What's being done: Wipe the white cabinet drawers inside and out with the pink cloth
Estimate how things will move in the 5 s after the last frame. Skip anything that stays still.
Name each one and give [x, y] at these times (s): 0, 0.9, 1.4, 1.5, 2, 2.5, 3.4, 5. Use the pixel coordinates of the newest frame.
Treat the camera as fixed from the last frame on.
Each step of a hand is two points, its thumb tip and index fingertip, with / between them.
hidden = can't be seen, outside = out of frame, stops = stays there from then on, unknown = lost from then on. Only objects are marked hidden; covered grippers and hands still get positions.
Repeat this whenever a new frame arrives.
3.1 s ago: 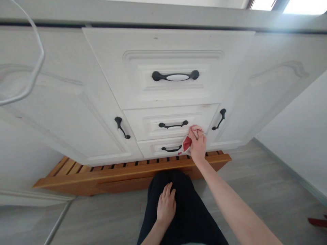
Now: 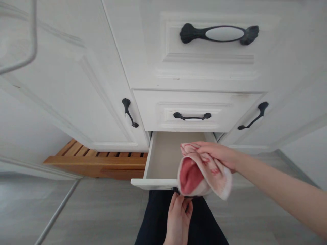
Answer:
pink patterned cloth: [202, 173] [159, 147] [152, 184] [152, 184] [171, 166] [165, 134] [202, 141] [228, 181]
white drawer with black handle: [176, 170] [183, 177] [185, 174] [186, 173] [187, 174] [183, 174] stops
left hand: [183, 193]/[183, 193] [183, 203]/[185, 206] [185, 210]/[188, 206] [185, 210]/[189, 205] [183, 209]/[188, 207] [184, 208]/[189, 208] [181, 206]/[188, 206] [179, 210]/[183, 206]
right hand: [197, 156]/[186, 148] [154, 135]/[152, 142] [152, 186]/[140, 179] [154, 186]/[140, 183] [166, 156]/[160, 155] [162, 132]/[158, 130] [201, 143]/[201, 142] [232, 173]/[227, 176]

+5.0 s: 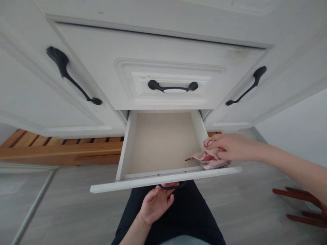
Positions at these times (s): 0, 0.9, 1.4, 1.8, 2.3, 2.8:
pink patterned cloth: [211, 158] [143, 123] [143, 138] [144, 158] [155, 151] hidden
white drawer with black handle: [165, 155] [167, 160] stops
right hand: [215, 150]/[210, 153] [142, 123]/[139, 119] [138, 137]/[136, 135] [143, 165]/[135, 153] [158, 153]/[153, 151] unknown

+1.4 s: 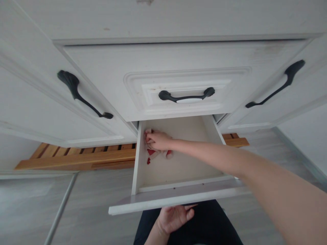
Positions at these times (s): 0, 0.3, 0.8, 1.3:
pink patterned cloth: [155, 146] [158, 169] [169, 162] hidden
right hand: [149, 146]/[147, 143] [158, 176]/[148, 163] [172, 165]/[167, 162] unknown

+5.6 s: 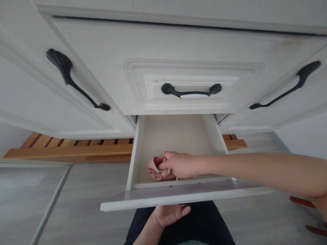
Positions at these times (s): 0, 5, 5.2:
pink patterned cloth: [160, 170] [122, 207] [199, 193]
right hand: [164, 177]/[163, 175] [143, 214]/[138, 204] [214, 193]/[200, 188]

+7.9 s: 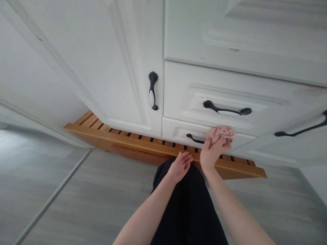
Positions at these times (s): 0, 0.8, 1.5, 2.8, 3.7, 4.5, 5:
pink patterned cloth: [222, 135] [168, 135] [199, 147] [171, 126] [224, 150] [179, 139] [228, 149]
left hand: [182, 152]/[189, 153] [184, 164]/[189, 163] [185, 165]/[190, 163] [189, 169]/[193, 167] [190, 170]/[194, 167] [189, 168]/[193, 167] [191, 169]/[195, 167]
right hand: [208, 139]/[215, 135] [162, 139]/[156, 135] [193, 151]/[188, 149] [172, 134]/[166, 131] [221, 153]/[217, 152] [178, 144]/[174, 140] [222, 153]/[218, 147]

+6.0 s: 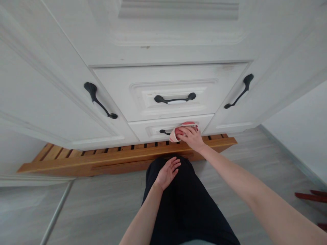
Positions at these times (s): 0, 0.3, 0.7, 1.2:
pink patterned cloth: [183, 131] [199, 136] [201, 127] [200, 139]
right hand: [184, 136]/[179, 136] [199, 141]/[195, 138] [199, 135]/[196, 128] [202, 141]/[198, 137]

